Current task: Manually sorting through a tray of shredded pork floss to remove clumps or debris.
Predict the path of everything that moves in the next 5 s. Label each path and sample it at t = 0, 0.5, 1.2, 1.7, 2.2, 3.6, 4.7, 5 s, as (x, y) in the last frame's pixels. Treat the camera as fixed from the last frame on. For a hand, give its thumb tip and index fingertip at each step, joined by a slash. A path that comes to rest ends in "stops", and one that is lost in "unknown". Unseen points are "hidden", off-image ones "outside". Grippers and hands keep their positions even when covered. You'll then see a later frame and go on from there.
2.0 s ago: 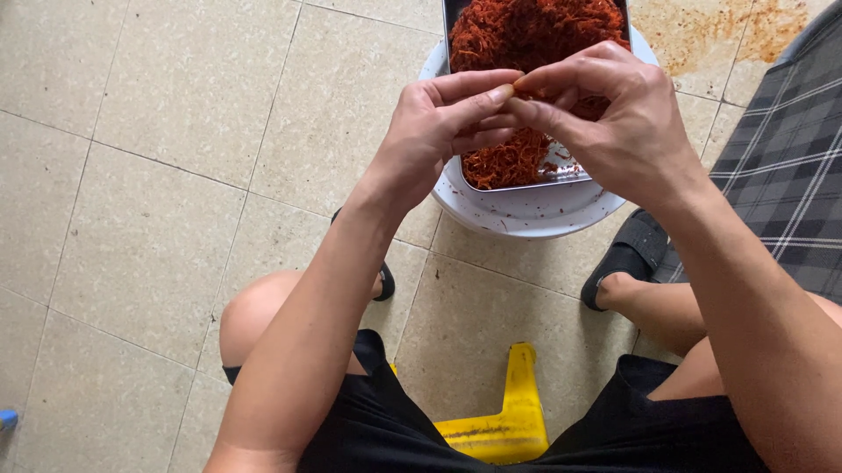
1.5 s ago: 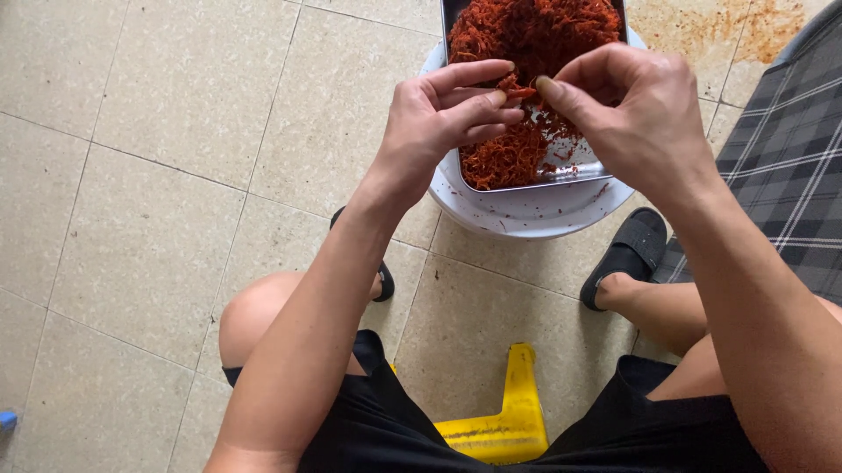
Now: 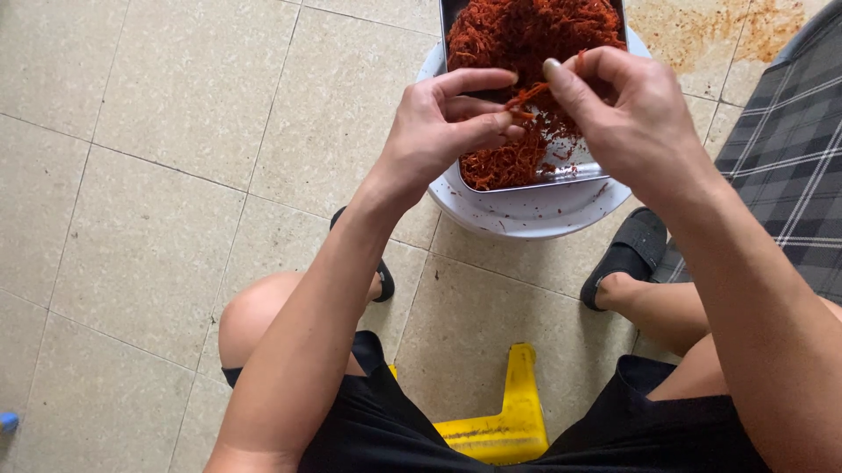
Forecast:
small clump of red pork floss: (522, 101) (528, 106) (518, 105) (508, 99) (527, 112) (521, 112) (510, 106) (522, 120)
left hand: (504, 118)/(508, 70) (509, 108)/(518, 91) (507, 109)/(521, 100) (494, 99)/(505, 95) (511, 113)/(518, 110) (510, 115)/(519, 113) (501, 119)/(506, 74) (511, 134)/(523, 90)
right hand: (552, 79)/(551, 92) (536, 93)/(540, 106) (523, 96)/(523, 92) (555, 70)/(548, 86) (527, 96)/(541, 111) (526, 104)/(521, 98) (542, 97)/(537, 88) (531, 95)/(536, 98)

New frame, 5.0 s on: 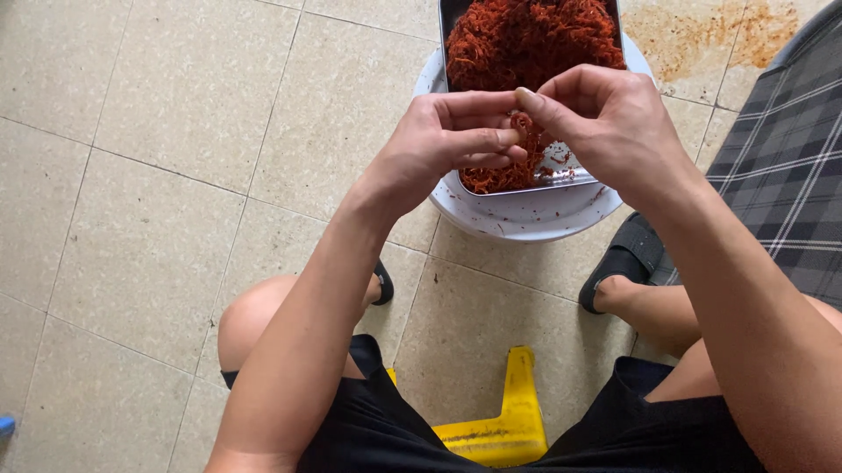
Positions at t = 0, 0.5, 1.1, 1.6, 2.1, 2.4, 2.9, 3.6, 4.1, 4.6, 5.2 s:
small clump of red pork floss: (520, 125) (506, 107) (515, 107) (518, 114) (514, 108) (510, 100) (514, 113) (509, 110) (514, 117) (516, 116) (524, 91)
left hand: (509, 139)/(521, 96) (494, 121)/(500, 90) (501, 125)/(507, 98) (505, 113)/(521, 103) (501, 114)/(514, 110) (490, 101)/(502, 101) (504, 113)/(517, 106) (495, 108)/(504, 107) (505, 115)/(516, 111) (508, 116)/(518, 114) (504, 100)/(512, 90)
right hand: (529, 101)/(534, 104) (536, 102)/(534, 110) (526, 105)/(524, 96) (519, 103)/(520, 118) (523, 100)/(525, 113) (562, 72)/(549, 91) (525, 108)/(529, 109) (562, 77)/(550, 88) (526, 112)/(533, 106) (519, 106)/(520, 115) (540, 89)/(527, 101)

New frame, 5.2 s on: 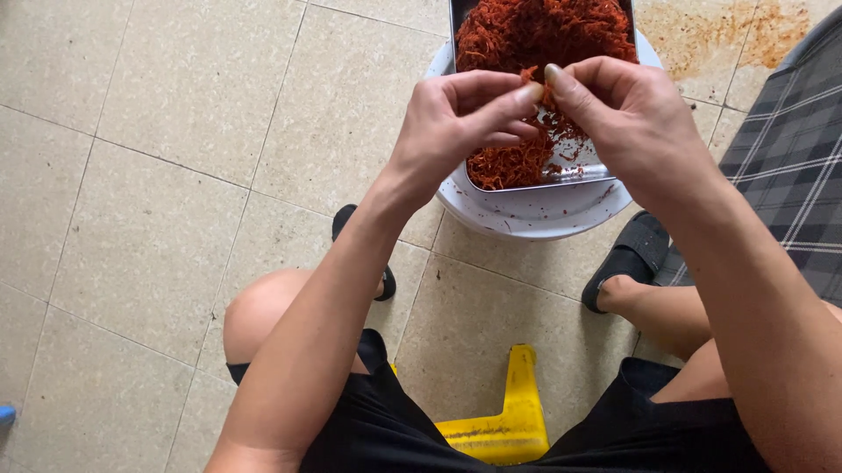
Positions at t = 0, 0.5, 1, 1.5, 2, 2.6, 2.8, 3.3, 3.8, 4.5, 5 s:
small clump of red pork floss: (537, 84) (524, 86) (540, 87) (534, 86) (529, 90) (530, 95) (530, 96) (514, 98) (527, 98) stops
left hand: (517, 93)/(524, 83) (513, 104)/(517, 82) (518, 105)/(526, 82) (518, 99)/(529, 92) (517, 99)/(524, 94) (519, 104)/(526, 98) (518, 108)/(523, 100) (509, 102)/(515, 93) (521, 107)/(530, 100) stops
right hand: (554, 82)/(540, 95) (556, 80)/(540, 96) (571, 75)/(554, 90) (541, 108)/(536, 88) (545, 105)/(538, 89) (542, 106)/(544, 93) (546, 107)/(546, 98) (559, 87)/(564, 80) (540, 100)/(547, 95) (569, 80)/(558, 82) (544, 110)/(543, 94)

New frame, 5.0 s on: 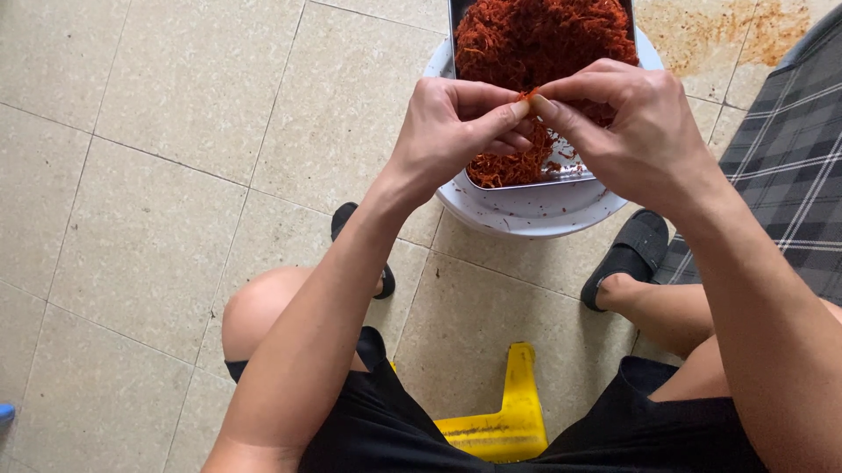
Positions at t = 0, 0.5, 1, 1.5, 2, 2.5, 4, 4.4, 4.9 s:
small clump of red pork floss: (529, 99) (524, 92) (525, 97) (538, 94) (534, 93) (496, 72) (532, 86) stops
left hand: (517, 105)/(528, 98) (508, 99)/(516, 93) (507, 100)/(517, 95) (518, 100)/(533, 91) (511, 97)/(531, 95) (472, 71)/(487, 72) (522, 108)/(528, 82) (523, 109)/(529, 85) (516, 102)/(524, 83)
right hand: (542, 107)/(542, 91) (556, 92)/(562, 80) (562, 91)/(560, 85) (563, 84)/(556, 72) (558, 77)/(561, 78) (601, 42)/(590, 52) (547, 85)/(554, 83) (549, 82)/(555, 82) (546, 94)/(553, 84)

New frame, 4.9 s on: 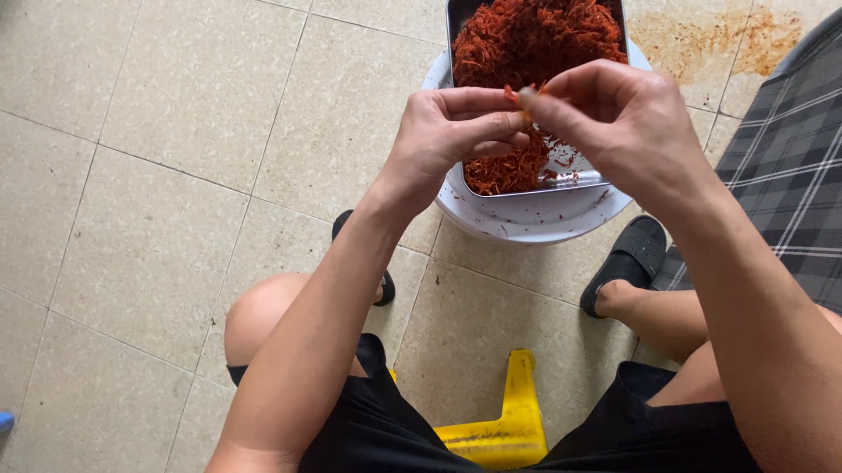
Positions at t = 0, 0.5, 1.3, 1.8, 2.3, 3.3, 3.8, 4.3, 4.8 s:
small clump of red pork floss: (520, 101) (521, 97) (514, 96) (512, 97) (508, 97) (487, 92) (503, 82) (495, 76) (506, 85)
left hand: (508, 117)/(516, 99) (507, 117)/(516, 99) (507, 116)/(510, 92) (506, 115)/(510, 96) (500, 109)/(503, 88) (485, 103)/(484, 86) (473, 82)/(505, 83) (478, 76)/(492, 77) (494, 95)/(507, 84)
right hand: (536, 109)/(543, 100) (539, 120)/(538, 100) (531, 118)/(526, 104) (532, 126)/(527, 108) (538, 118)/(536, 102) (601, 62)/(594, 52) (540, 109)/(543, 106) (539, 136)/(546, 118) (540, 146)/(538, 129)

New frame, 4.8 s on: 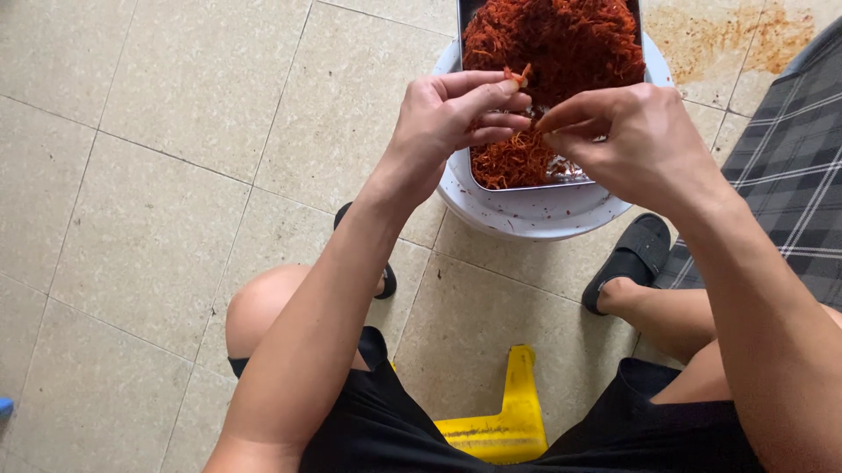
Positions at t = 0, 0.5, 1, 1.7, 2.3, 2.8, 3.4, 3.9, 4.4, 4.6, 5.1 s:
small clump of red pork floss: (517, 76) (532, 94) (534, 89) (543, 87) (549, 100) (545, 100) (549, 100) (524, 80) (543, 95) (546, 101) (527, 82)
left hand: (504, 86)/(517, 75) (519, 104)/(534, 93) (515, 90)/(531, 86) (528, 91)/(548, 97) (530, 108)/(548, 97) (528, 105)/(541, 96) (531, 111)/(540, 100) (508, 86)/(517, 75) (525, 101)/(535, 90) (530, 106)/(541, 96) (509, 84)/(517, 77)
right hand: (549, 140)/(548, 122) (551, 94)/(544, 76) (548, 101)/(548, 97) (561, 86)/(547, 93) (563, 87)/(552, 93) (561, 87)/(547, 100) (558, 89)/(545, 104) (620, 50)/(601, 58) (560, 92)/(545, 94) (557, 95)/(542, 103) (624, 51)/(611, 51)

